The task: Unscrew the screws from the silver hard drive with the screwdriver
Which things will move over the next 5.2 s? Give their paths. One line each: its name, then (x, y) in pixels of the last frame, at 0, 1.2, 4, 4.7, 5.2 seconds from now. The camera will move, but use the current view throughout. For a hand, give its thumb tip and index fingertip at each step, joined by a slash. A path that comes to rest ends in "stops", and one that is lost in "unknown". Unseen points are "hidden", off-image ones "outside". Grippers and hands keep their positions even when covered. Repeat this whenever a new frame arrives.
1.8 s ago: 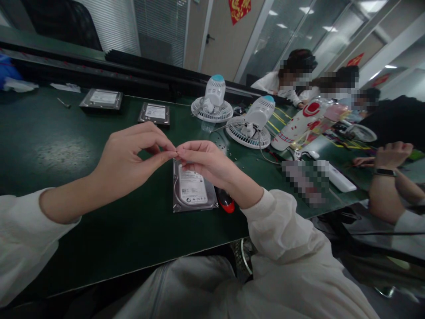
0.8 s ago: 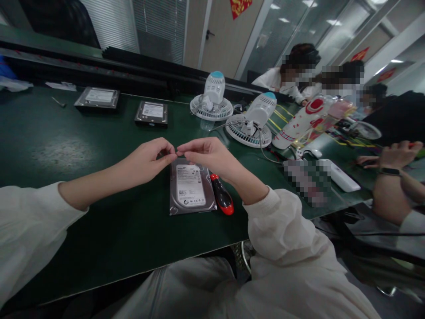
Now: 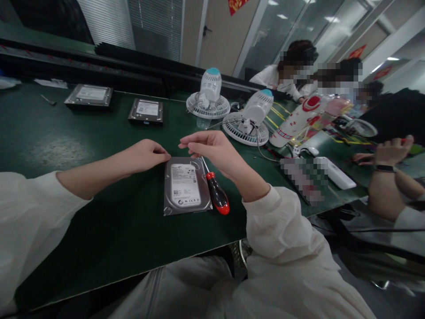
red and black screwdriver: (214, 187) (214, 187) (183, 117) (180, 115) (177, 112)
right hand: (187, 146)/(179, 143) (206, 141)/(200, 141) (201, 111)/(201, 85) unknown

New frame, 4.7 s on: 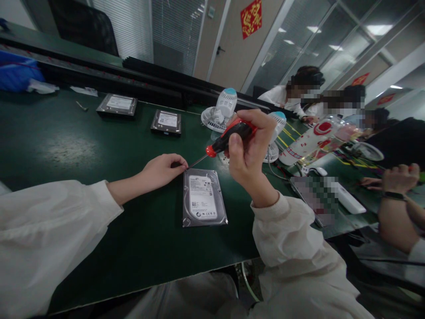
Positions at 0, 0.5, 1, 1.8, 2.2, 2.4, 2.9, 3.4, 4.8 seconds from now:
red and black screwdriver: (221, 142) (221, 141) (214, 131) (212, 128) (213, 129) (212, 130) (211, 130) (214, 130) (244, 204)
left hand: (188, 167)/(187, 169) (187, 167)/(186, 169) (186, 169)/(186, 170) (187, 169)/(186, 169) (185, 169)/(186, 169) (186, 169)/(186, 170) (186, 168)/(186, 170) (185, 169)/(187, 171) (184, 161)/(182, 162)

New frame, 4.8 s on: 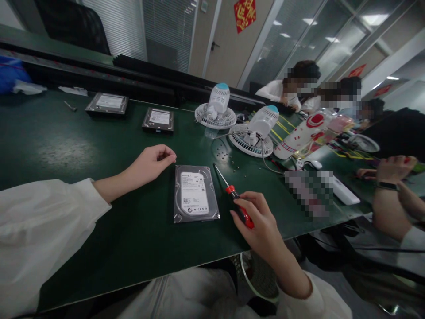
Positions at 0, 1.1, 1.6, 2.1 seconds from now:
left hand: (175, 157)/(175, 159) (222, 158)/(223, 162) (174, 163)/(180, 163) (180, 163)/(181, 167)
right hand: (235, 210)/(235, 202) (234, 214)/(232, 205) (223, 226)/(227, 207) (211, 217)/(215, 215)

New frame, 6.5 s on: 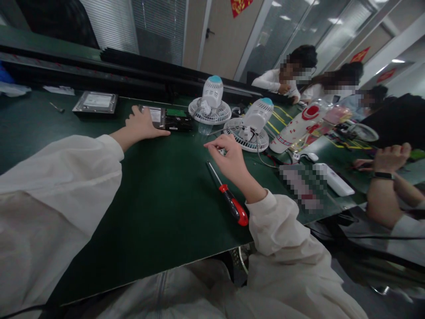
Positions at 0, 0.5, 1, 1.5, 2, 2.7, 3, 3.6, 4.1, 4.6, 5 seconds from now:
dark gray hard drive with white label: (151, 117) (149, 114) (138, 137) (164, 180) (185, 192) (189, 194) stops
left hand: (176, 130)/(150, 108) (164, 122)/(135, 103) (154, 150)/(137, 122) (175, 205)/(168, 169) (184, 218)/(191, 184) (184, 214)/(178, 186) (167, 167)/(167, 172) (192, 163)/(196, 159) (203, 158)/(202, 159) (203, 165)/(201, 166) (203, 166)/(200, 166)
right hand: (210, 145)/(203, 148) (212, 145)/(205, 147) (208, 149)/(202, 153) (193, 173)/(189, 169) (204, 174)/(193, 171) (225, 156)/(223, 156) (219, 165)/(217, 164) (206, 154)/(205, 159) (205, 156)/(203, 157) (226, 139)/(223, 138) (224, 140)/(221, 140)

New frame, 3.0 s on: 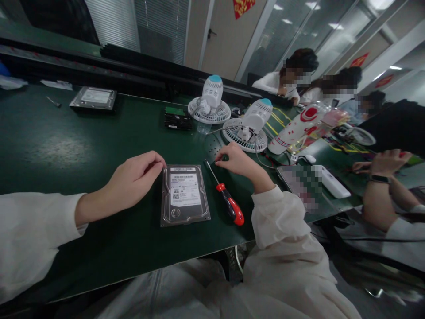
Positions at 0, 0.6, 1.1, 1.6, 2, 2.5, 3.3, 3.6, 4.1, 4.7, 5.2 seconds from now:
red and black screwdriver: (225, 196) (225, 196) (225, 196) (225, 196) (225, 196) (225, 196) (225, 196) (226, 195) (248, 165) (241, 119) (234, 122)
left hand: (164, 164)/(163, 169) (189, 160)/(193, 156) (200, 156)/(199, 157) (201, 163)/(199, 164) (200, 165)/(198, 164) (202, 165)/(197, 165) (200, 161)/(198, 164) (196, 163)/(198, 165) stops
right hand: (216, 164)/(215, 164) (203, 151)/(202, 157) (202, 154)/(201, 155) (224, 138)/(221, 136) (222, 139)/(219, 138) (224, 138)/(221, 138) (222, 153)/(222, 156) (217, 207)/(231, 189) (248, 164)/(260, 160) (244, 111)/(264, 74) (234, 116)/(256, 78)

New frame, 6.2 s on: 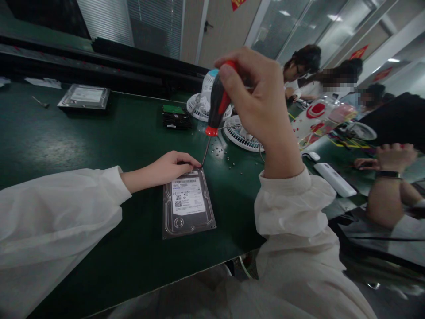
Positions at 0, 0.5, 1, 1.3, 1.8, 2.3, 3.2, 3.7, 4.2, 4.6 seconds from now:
red and black screwdriver: (216, 113) (224, 115) (224, 117) (222, 116) (221, 114) (222, 113) (227, 118) stops
right hand: (221, 68)/(211, 75) (230, 77)/(221, 74) (230, 64)/(223, 91) (225, 74)/(217, 74) (233, 71)/(212, 49) (229, 75)/(219, 70) (224, 75)/(235, 97) (234, 96)/(216, 83) (227, 91)/(230, 96) (227, 97)/(230, 90)

